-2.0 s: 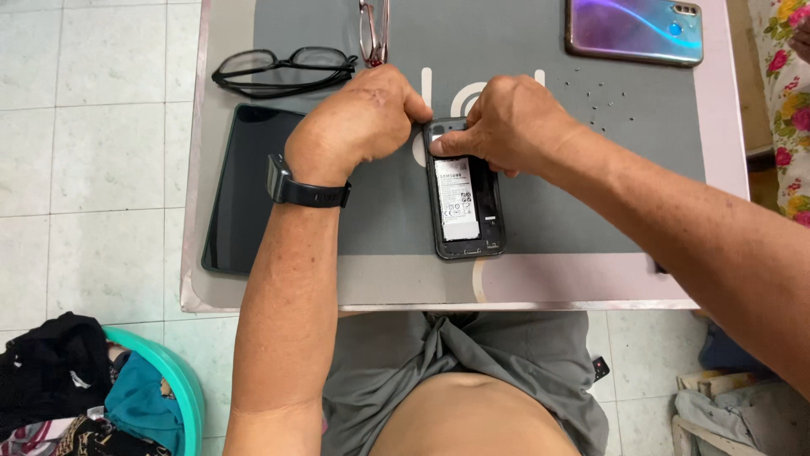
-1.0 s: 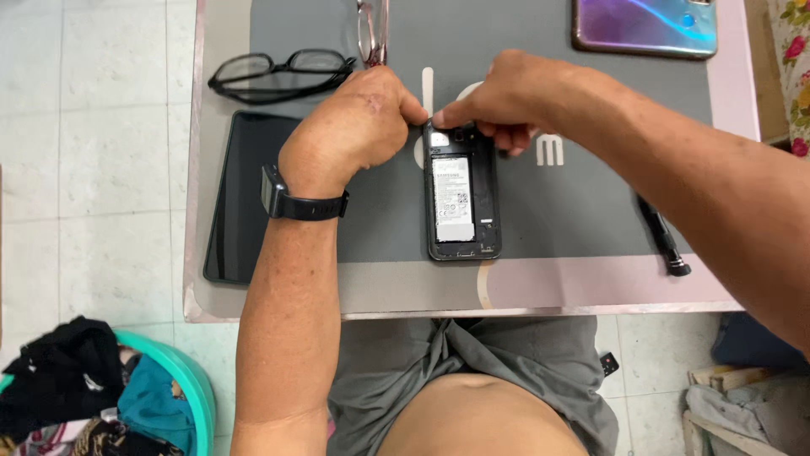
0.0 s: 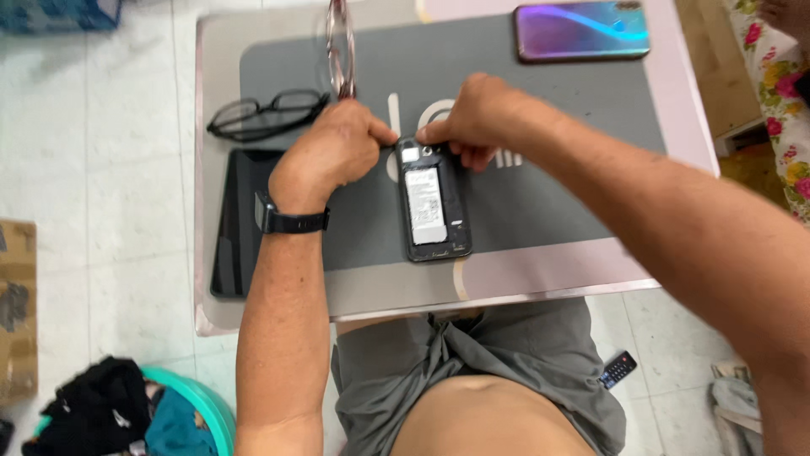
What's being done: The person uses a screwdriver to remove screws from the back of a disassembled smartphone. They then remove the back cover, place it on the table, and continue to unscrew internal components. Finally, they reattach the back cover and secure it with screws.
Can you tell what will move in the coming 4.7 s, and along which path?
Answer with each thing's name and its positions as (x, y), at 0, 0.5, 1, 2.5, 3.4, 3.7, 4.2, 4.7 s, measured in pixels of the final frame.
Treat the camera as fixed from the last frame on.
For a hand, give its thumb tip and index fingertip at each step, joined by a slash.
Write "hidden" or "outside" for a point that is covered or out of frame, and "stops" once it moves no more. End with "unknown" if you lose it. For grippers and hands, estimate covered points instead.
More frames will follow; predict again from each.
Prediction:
left hand: (354, 142)/(397, 144) (355, 139)/(395, 142) (360, 144)/(400, 143) (372, 152)/(398, 163) (419, 197)/(410, 144) (418, 200)/(409, 146) stops
right hand: (416, 139)/(455, 149) (431, 135)/(464, 149) (410, 142)/(461, 156) (441, 143)/(474, 153) (452, 143)/(486, 163) (453, 159)/(489, 169) (457, 167)/(490, 171) (453, 184)/(490, 183)

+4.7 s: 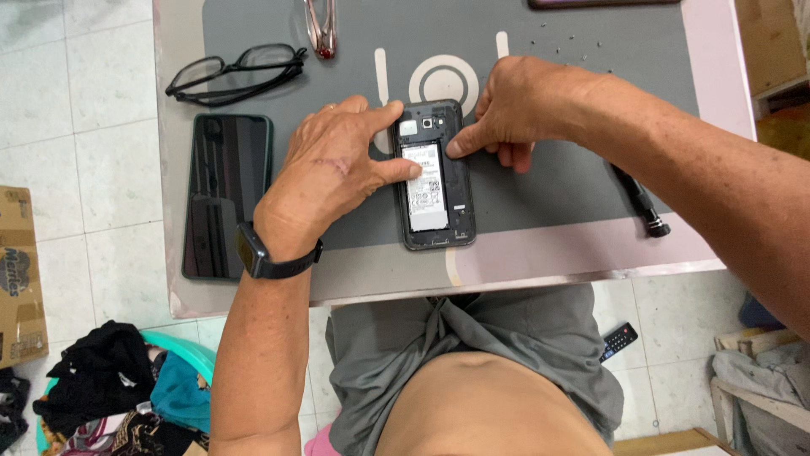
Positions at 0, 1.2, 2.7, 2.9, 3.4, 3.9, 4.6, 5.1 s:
opened black smartphone with exposed battery: (433, 175) (430, 176) (435, 173) (435, 175) (462, 147) (477, 138) (468, 141) (465, 139)
black precision screwdriver: (635, 194) (635, 194) (635, 194) (635, 194) (635, 194) (652, 185) (785, 32) (697, 86)
left hand: (414, 171)/(396, 113) (413, 172)/(377, 141) (416, 169)/(395, 110) (421, 175)/(388, 143) (491, 216)/(461, 168) (472, 220)/(459, 104) (469, 96)/(437, 40) (429, 83)/(419, 79)
right hand: (450, 156)/(492, 154) (447, 176)/(493, 175) (455, 209)/(507, 192) (469, 220)/(515, 214) (634, 427)/(633, 401) (642, 213)/(661, 198) outside (759, 52)/(733, 74)

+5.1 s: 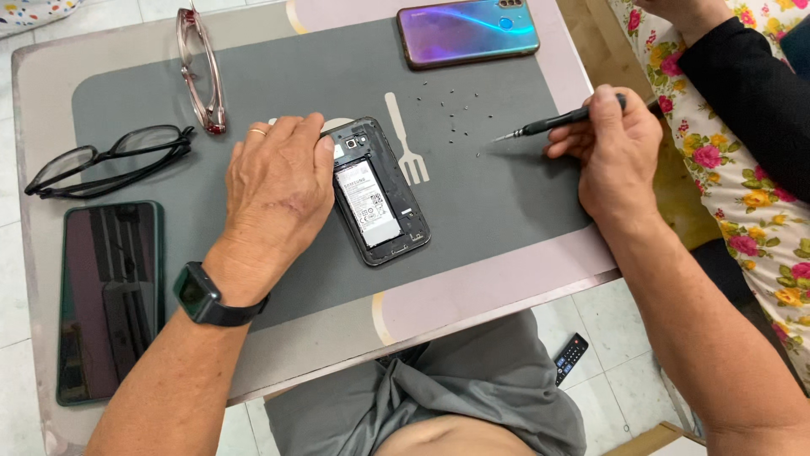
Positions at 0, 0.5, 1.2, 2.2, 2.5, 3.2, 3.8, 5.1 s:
black precision screwdriver: (561, 120) (546, 127) (529, 138) (417, 273) (416, 273) (408, 266) (388, 270) (412, 250)
left hand: (326, 143)/(317, 140) (326, 150)/(319, 144) (321, 150)/(319, 146) (326, 152)/(319, 164) (325, 152)/(317, 166) (324, 152)/(317, 164) (336, 169)/(320, 165) (368, 248)/(335, 254)
right hand: (601, 88)/(588, 107) (583, 95)/(575, 111) (585, 116)/(578, 120) (471, 281)/(473, 265) (467, 280)/(470, 268) (451, 273)/(450, 252) (436, 275)/(430, 258) (463, 238)/(462, 240)

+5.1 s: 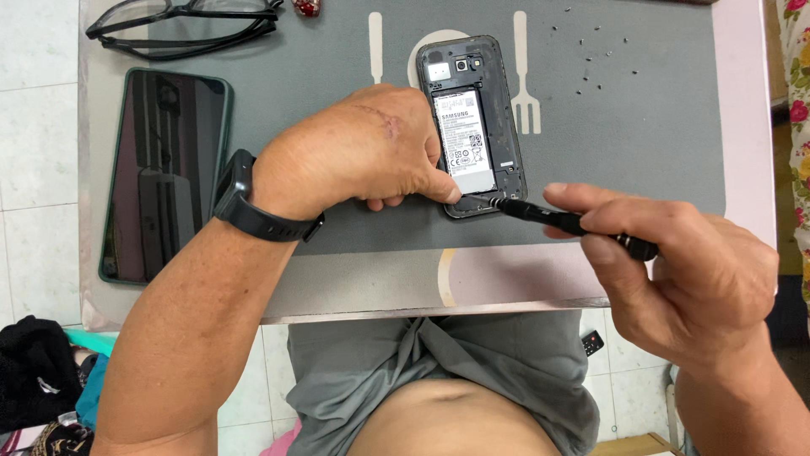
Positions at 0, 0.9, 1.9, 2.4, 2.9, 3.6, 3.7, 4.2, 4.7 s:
black precision screwdriver: (558, 220) (526, 216) (525, 219) (499, 200) (474, 174) (481, 186) (475, 188) (488, 184) (485, 185)
left hand: (455, 200)/(420, 197) (437, 186)/(409, 194) (437, 186)/(411, 193) (436, 185)/(405, 195) (436, 173)/(399, 191) (437, 180)/(397, 196) (432, 180)/(396, 193) (435, 181)/(402, 197) (424, 180)/(404, 196)
right hand: (598, 218)/(591, 220) (557, 212)/(546, 222) (558, 216)/(549, 231) (515, 197)/(503, 197) (472, 174)/(434, 152) (474, 190)/(442, 167) (481, 183)/(442, 171) (446, 174)/(453, 165) (442, 172)/(455, 168)

